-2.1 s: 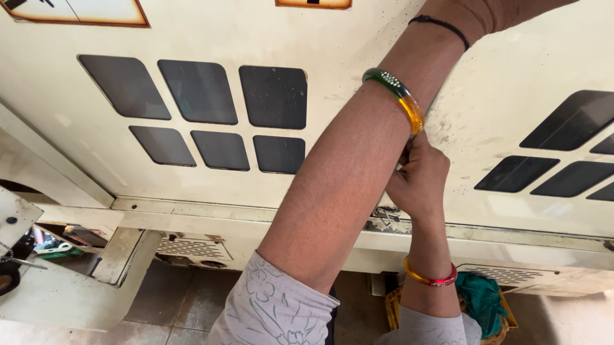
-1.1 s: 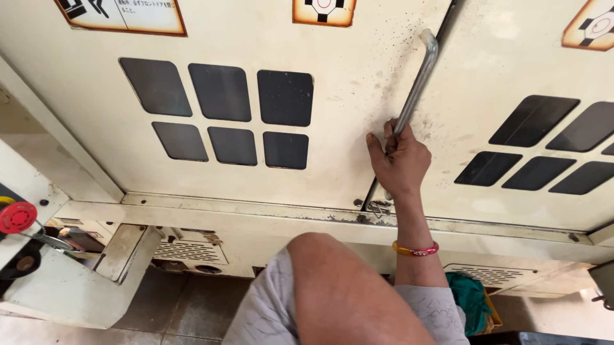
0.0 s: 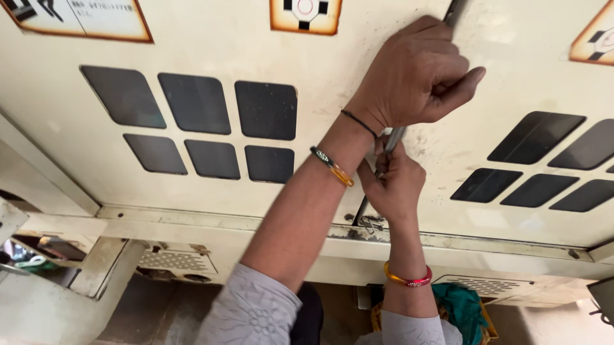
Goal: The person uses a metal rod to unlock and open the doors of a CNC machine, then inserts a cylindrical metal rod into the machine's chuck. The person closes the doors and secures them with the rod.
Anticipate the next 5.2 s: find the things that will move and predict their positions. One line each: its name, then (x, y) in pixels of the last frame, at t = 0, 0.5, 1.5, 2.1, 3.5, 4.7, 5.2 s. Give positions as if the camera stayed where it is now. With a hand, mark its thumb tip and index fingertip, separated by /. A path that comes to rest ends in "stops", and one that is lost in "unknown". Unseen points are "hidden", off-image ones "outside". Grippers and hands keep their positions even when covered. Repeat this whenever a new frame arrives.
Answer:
left hand: (485, 73)/(435, 92) (471, 66)/(433, 89) stops
right hand: (360, 161)/(378, 148) (392, 151)/(376, 153) (383, 136)/(376, 153) (386, 127)/(378, 156) (384, 142)/(381, 155) (360, 153)/(379, 158) (360, 158)/(380, 156)

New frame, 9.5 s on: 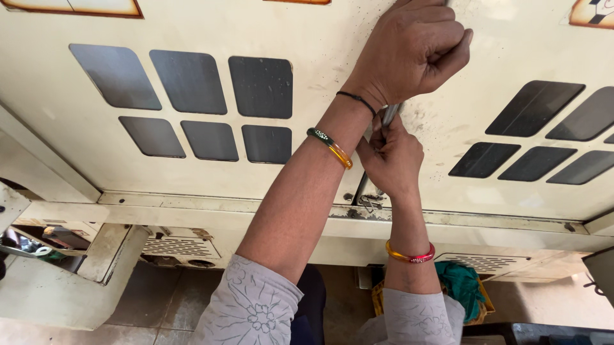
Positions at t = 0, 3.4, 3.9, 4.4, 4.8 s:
right hand: (359, 140)/(376, 131) (360, 137)/(375, 115) (374, 122)/(378, 116) (355, 128)/(375, 127) (353, 130)/(374, 128)

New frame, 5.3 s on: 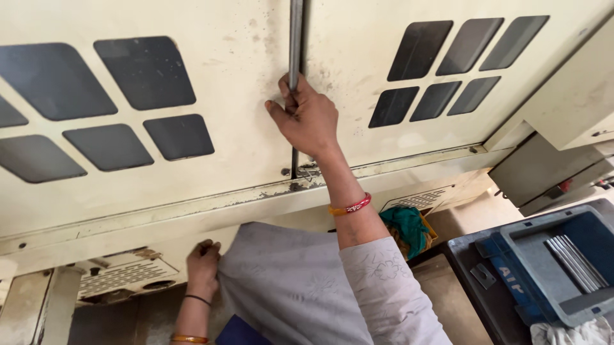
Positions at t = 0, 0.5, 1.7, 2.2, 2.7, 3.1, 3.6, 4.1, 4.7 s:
left hand: (222, 240)/(222, 239) (223, 271)/(218, 265) (372, 14)/(320, 29) outside/(328, 29) outside/(319, 10) outside/(317, 12) outside/(316, 12) outside/(320, 15) outside/(318, 18)
right hand: (269, 104)/(289, 98) (268, 104)/(285, 99) (275, 109)/(289, 98) (278, 113)/(287, 88) (277, 113)/(287, 95) (275, 114)/(283, 92) (276, 115)/(283, 93) (280, 116)/(284, 91) (278, 116)/(282, 88)

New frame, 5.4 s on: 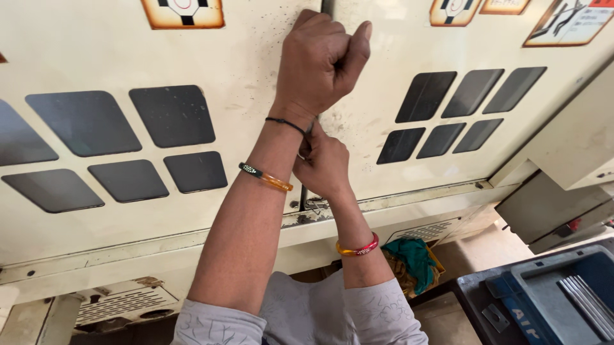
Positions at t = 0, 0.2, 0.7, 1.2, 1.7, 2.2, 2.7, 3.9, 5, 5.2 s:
left hand: (370, 29)/(339, 69) (372, 30)/(338, 70) (369, 30)/(336, 72) (370, 32)/(339, 71) (370, 33)/(339, 73) (369, 34)/(339, 70) (368, 34)/(337, 71) (366, 33)/(334, 74) (514, 313)/(501, 311) outside/(554, 341)
right hand: (291, 152)/(299, 127) (291, 153)/(300, 127) (290, 153)/(298, 127) (292, 152)/(300, 129) (293, 154)/(300, 132) (292, 152)/(298, 129) (291, 152)/(298, 127) (289, 153)/(297, 127) (286, 139)/(302, 136) (286, 141)/(302, 136)

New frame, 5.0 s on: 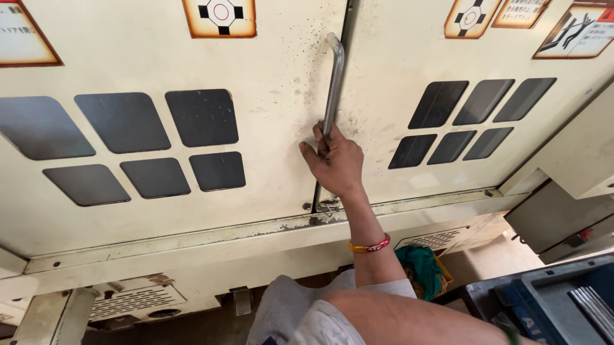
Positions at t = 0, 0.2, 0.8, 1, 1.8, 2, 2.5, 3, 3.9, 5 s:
left hand: (528, 321)/(514, 319) outside (406, 53)/(378, 58) (402, 47)/(360, 71) (394, 36)/(361, 69) (393, 37)/(363, 69) (392, 36)/(364, 70) (392, 35)/(364, 67) (386, 33)/(353, 66) (387, 34)/(355, 71)
right hand: (303, 144)/(318, 141) (302, 145)/(318, 141) (303, 150)/(316, 141) (304, 154)/(318, 142) stops

